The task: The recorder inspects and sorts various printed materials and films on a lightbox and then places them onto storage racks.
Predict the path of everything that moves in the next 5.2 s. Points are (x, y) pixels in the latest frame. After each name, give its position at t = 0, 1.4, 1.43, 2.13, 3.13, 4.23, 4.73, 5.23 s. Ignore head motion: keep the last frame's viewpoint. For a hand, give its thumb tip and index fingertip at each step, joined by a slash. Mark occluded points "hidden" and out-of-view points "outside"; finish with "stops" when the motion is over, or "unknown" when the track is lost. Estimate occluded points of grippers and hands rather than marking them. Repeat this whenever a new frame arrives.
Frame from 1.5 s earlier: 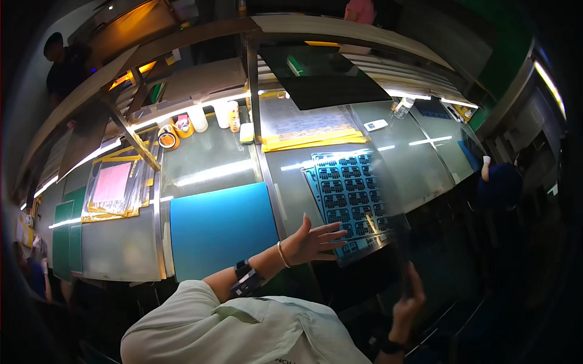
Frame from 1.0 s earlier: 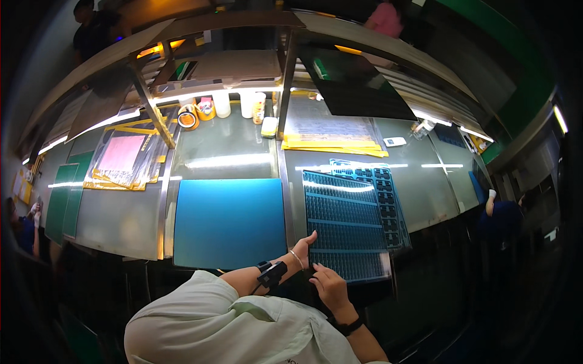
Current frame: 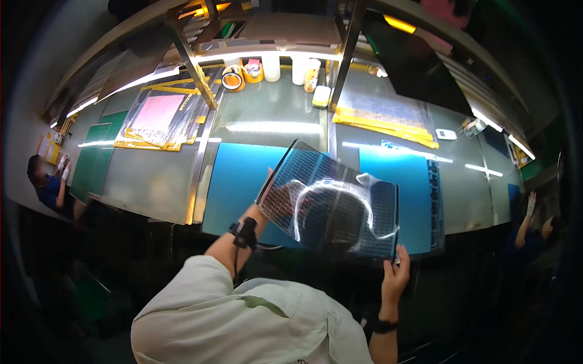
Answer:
dense grid-pattern film: (330, 202) (276, 201) (278, 201) (284, 203) (278, 207) (279, 198) (272, 202) (270, 189)
blue coated panel: (241, 187) (241, 187) (241, 187) (241, 187) (241, 187) (264, 198) (267, 203) (266, 191)
left hand: (277, 170)/(304, 184) (221, 164)/(218, 165) (223, 158)/(218, 159) (226, 155)/(226, 146) (231, 160)/(223, 146) (212, 232)/(214, 240) (208, 237)/(213, 241) (201, 228)/(206, 230)
right hand: (389, 262)/(402, 249) (324, 248)/(331, 244) (324, 249)/(331, 246) (327, 250)/(334, 248) (323, 170)/(331, 155) (322, 250)/(322, 252) (319, 253)/(319, 253) (315, 234)/(310, 228)

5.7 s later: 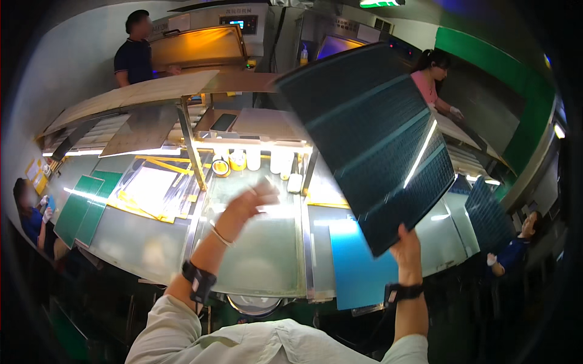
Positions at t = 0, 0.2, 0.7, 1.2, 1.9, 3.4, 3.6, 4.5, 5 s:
blue coated panel: (360, 268) (360, 268) (360, 268) (358, 267) (332, 277) outside outside outside outside
dense grid-pattern film: (373, 141) (398, 104) (364, 140) (368, 147) (368, 147) hidden hidden hidden hidden
blue coated panel: (373, 141) (399, 103) (368, 139) (380, 150) stops
left hand: (256, 196)/(268, 185) (284, 279)/(288, 280) (227, 305)/(231, 307) (310, 300)/(307, 305) (283, 301)/(282, 304) outside outside outside outside
right hand: (398, 227)/(399, 212) (410, 146)/(409, 140) (384, 141)/(380, 149) (393, 298)/(403, 294) (363, 313)/(360, 306) (271, 332)/(274, 330) (263, 334)/(267, 333) (269, 338)/(272, 335) (272, 351)/(274, 348)

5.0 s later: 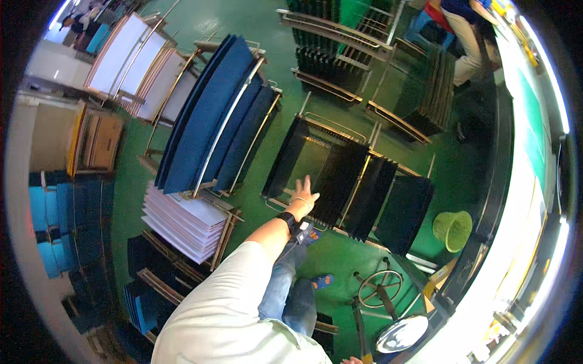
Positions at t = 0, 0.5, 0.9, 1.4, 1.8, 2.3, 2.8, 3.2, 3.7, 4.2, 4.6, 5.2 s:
blue coated panel: hidden hidden hidden hidden hidden hidden (248, 309) (241, 320) outside outside (406, 356) (417, 347)
left hand: (318, 195)/(311, 181) (274, 244)/(271, 250) (351, 218)/(353, 214) outside outside outside outside outside outside outside (459, 321)/(448, 320) (461, 323)/(470, 312)
right hand: outside/(351, 360) (316, 359)/(317, 355) (257, 338)/(256, 334) outside (294, 359)/(295, 356) (252, 309)/(254, 308) (252, 302)/(250, 298) (237, 314)/(235, 309) outside outside outside outside

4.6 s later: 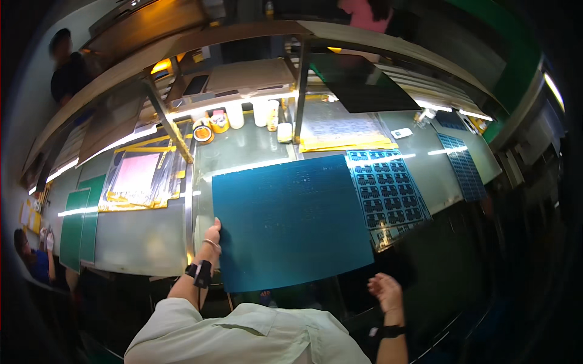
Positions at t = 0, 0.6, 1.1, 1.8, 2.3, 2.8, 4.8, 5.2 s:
blue coated panel: (291, 223) (275, 226) (275, 225) (275, 214) (238, 217) (255, 220) (261, 222) (261, 222)
blue coated panel: hidden hidden (377, 112) (384, 120) (371, 94) (383, 122) (384, 206) (389, 201)
transparent circuit-pattern film: hidden hidden hidden hidden (370, 94) (383, 122) (383, 206) (389, 201)
left hand: (218, 217)/(228, 225) (215, 219)/(203, 216) (277, 275)/(284, 252) (244, 245)/(249, 236) (207, 268)/(205, 261) (244, 264)/(248, 261) (348, 208)/(361, 215) (363, 213)/(370, 217)
right hand: (384, 277)/(381, 274) (400, 110)/(391, 117) (385, 115)/(383, 116) (403, 134)/(393, 138) (384, 112)/(382, 118) (411, 162)/(409, 157) (375, 269)/(377, 268) (383, 259)/(386, 260)

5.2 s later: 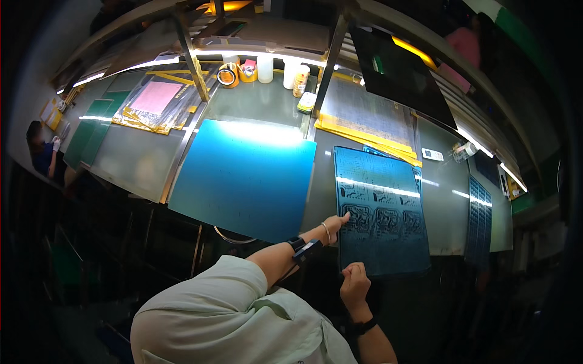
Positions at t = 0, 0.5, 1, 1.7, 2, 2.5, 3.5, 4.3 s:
blue coated panel: (381, 211) (375, 207) (363, 211) (373, 206) stops
transparent circuit-pattern film: (381, 211) (375, 207) (397, 197) (330, 219) (258, 173) (241, 181) (239, 176) (236, 184)
left hand: (349, 212)/(356, 220) (344, 205)/(338, 214) (333, 210)/(326, 219) (271, 195)/(273, 200) (192, 175)/(193, 178) (175, 204)/(173, 204) (177, 207)/(170, 206) (170, 219)/(164, 219)
right hand: (344, 270)/(347, 272) (331, 273)/(338, 266) (414, 236)/(411, 240) (380, 280)/(384, 277) (317, 257)/(322, 253) (300, 245)/(304, 244) (305, 246)/(308, 248) (295, 213)/(298, 197)

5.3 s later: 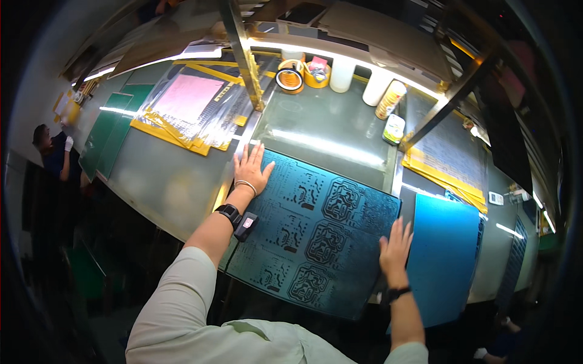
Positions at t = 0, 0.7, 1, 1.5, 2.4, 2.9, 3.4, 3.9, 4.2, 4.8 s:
blue coated panel: (312, 235) (308, 246) (344, 235) (336, 245) (328, 255) stops
blue coated panel: (442, 259) (442, 259) (442, 259) (442, 259) (465, 312) (461, 317) (446, 284) (440, 276) stops
transparent circuit-pattern film: hidden hidden hidden hidden hidden (460, 314) (446, 284) (488, 319) (420, 277) (324, 242)
left hand: (272, 165)/(260, 145) (191, 238)/(199, 246) (112, 205)/(113, 154) unknown
right hand: (384, 240)/(398, 223) (377, 300)/(369, 293) (458, 245)/(449, 235) (424, 254)/(428, 252) (452, 361)/(454, 353) (421, 363)/(432, 356) (410, 332)/(407, 332) outside (433, 362)/(434, 359) (362, 317)/(363, 318)

